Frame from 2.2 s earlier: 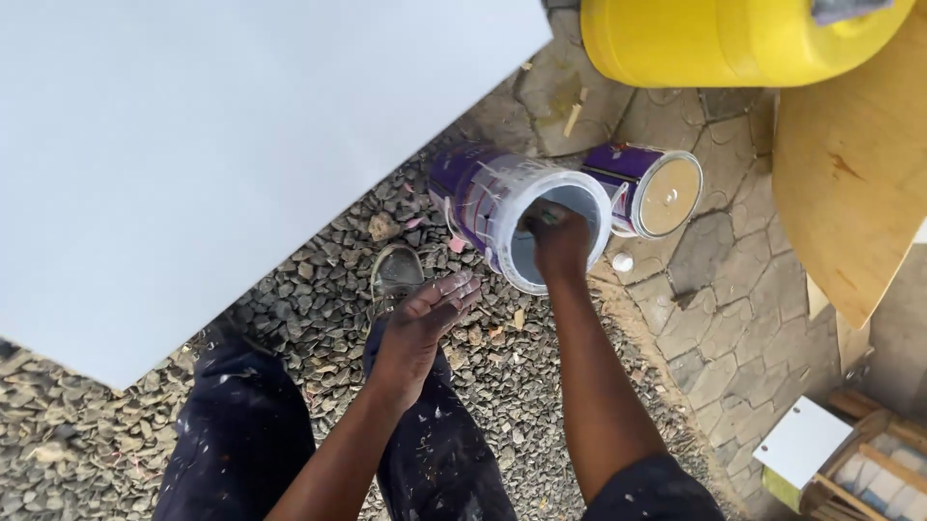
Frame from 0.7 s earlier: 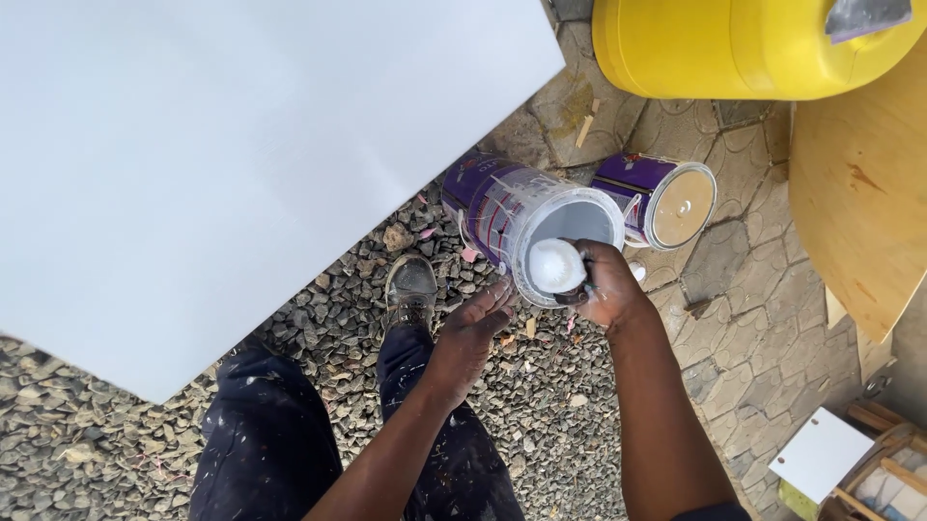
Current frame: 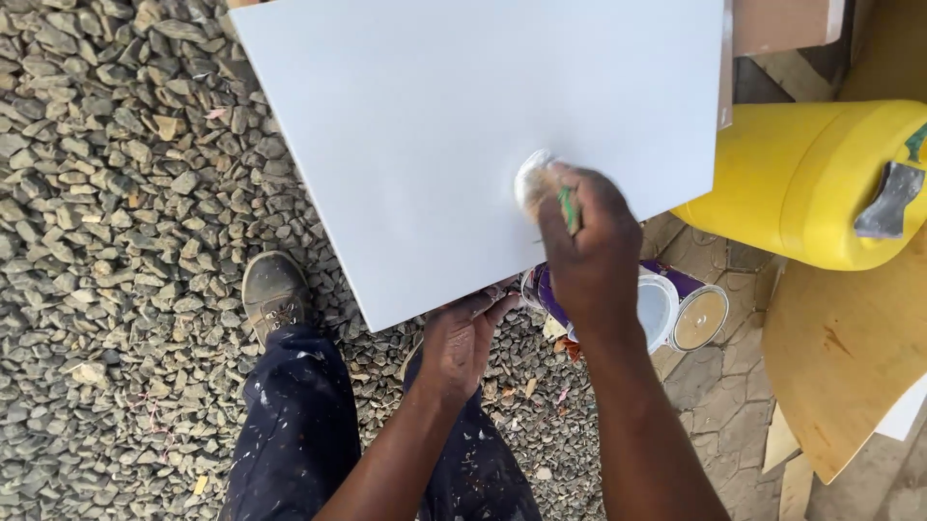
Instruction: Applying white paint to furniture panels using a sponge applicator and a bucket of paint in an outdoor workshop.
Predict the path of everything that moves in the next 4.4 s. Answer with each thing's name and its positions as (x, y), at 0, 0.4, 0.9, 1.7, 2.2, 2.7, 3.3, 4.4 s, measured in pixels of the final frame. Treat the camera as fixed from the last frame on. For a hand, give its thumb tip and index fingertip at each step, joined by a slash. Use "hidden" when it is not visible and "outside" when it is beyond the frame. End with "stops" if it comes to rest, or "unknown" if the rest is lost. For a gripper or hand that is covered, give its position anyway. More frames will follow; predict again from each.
white sponge applicator with green handle: (542, 185) (584, 178) (718, 139) (629, 185) (418, 226) (744, 116) (190, 335) (605, 298)
white rectangular furniture panel: (485, 123) (494, 129) (471, 130) (492, 131) (504, 122) (484, 119) (514, 133) (491, 149)
left hand: (487, 302)/(486, 275) (490, 310)/(489, 284) (478, 321)/(470, 314) (483, 319)/(466, 328) (486, 314)/(471, 302) (467, 343)/(468, 331) (484, 321)/(473, 321) (581, 340)/(574, 319)
right hand: (561, 185)/(567, 167) (566, 177)/(577, 163) (706, 128)/(720, 129) (637, 170)/(639, 169) (415, 227)/(435, 220) (743, 105)/(757, 110) (211, 344)/(228, 299) (597, 296)/(597, 289)

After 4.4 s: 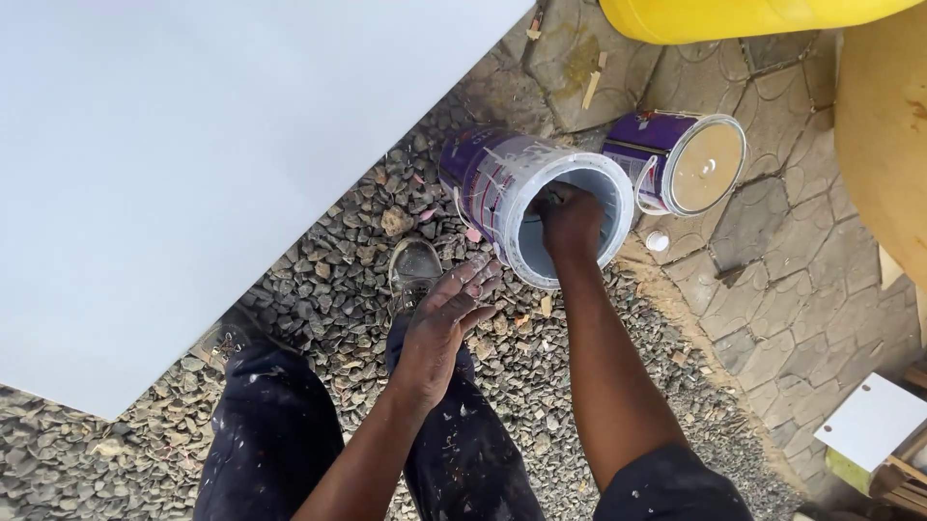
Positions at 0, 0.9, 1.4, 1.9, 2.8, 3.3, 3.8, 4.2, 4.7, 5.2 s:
white sponge applicator with green handle: (549, 200) (540, 230) (554, 193) (76, 88) outside outside outside (3, 258) (64, 132) outside
white rectangular furniture panel: (181, 145) (181, 145) (181, 145) (181, 145) (166, 68) (111, 44) (131, 57) (124, 54) (143, 52) (137, 59)
left hand: (474, 290)/(481, 257) (489, 282)/(490, 250) (442, 317)/(463, 296) outside outside outside outside outside outside outside
right hand: (536, 202)/(536, 192) (559, 230)/(555, 228) (576, 189)/(537, 164) (65, 74)/(90, 28) outside outside outside (31, 262)/(5, 238) (66, 125)/(83, 120) outside

